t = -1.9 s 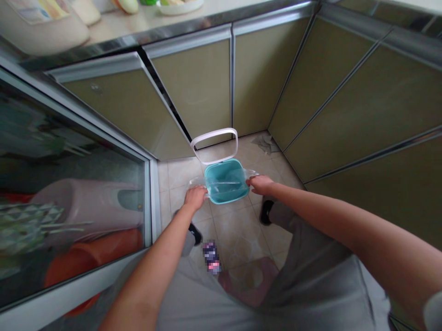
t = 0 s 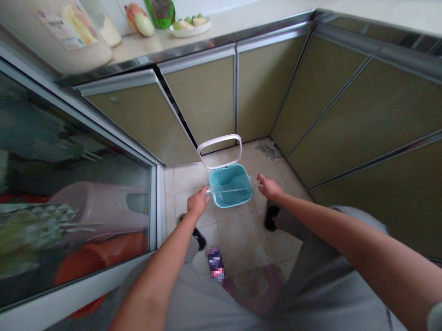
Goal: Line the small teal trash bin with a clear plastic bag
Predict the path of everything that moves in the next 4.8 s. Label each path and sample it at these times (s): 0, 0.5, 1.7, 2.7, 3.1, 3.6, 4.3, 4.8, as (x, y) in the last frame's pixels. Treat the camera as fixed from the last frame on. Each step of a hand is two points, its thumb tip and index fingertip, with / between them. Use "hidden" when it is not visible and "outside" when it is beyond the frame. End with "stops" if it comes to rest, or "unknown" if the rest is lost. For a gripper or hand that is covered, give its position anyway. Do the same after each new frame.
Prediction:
left hand: (209, 198)/(208, 191) (208, 191)/(208, 192) (206, 172)/(206, 180) (207, 177)/(208, 178) (207, 176)/(208, 178) (209, 175)/(207, 176) (212, 171)/(211, 173) (208, 173)/(209, 174)
right hand: (259, 187)/(257, 180) (253, 181)/(252, 179) (251, 164)/(251, 164) (242, 169)/(242, 169) (241, 165)/(241, 164) (240, 164)/(240, 162) (239, 162)/(238, 163) (242, 163)/(240, 161)

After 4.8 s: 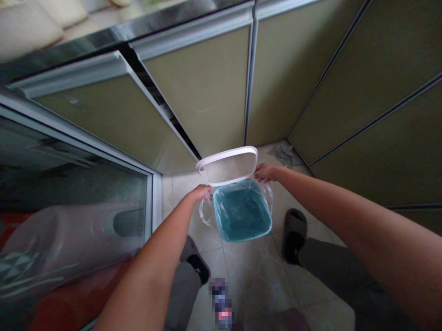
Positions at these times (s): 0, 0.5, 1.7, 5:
small teal trash bin with white hinged rim: (242, 209) (242, 209) (244, 219) (234, 207)
left hand: (212, 191)/(213, 192) (215, 191)/(214, 193) (213, 213)/(211, 205) (222, 236)/(215, 212)
right hand: (256, 179)/(252, 176) (251, 181)/(252, 178) (272, 196)/(268, 195) unknown

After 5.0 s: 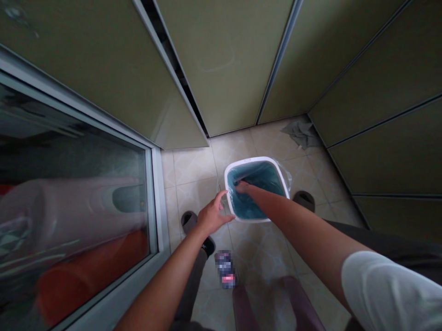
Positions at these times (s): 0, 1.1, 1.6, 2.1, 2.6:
small teal trash bin with white hinged rim: (256, 189) (265, 189) (280, 225) (285, 242) (285, 242)
left hand: (234, 217)/(226, 192) (235, 216)/(226, 191) (239, 227)/(235, 206) (252, 256)/(251, 241) unknown

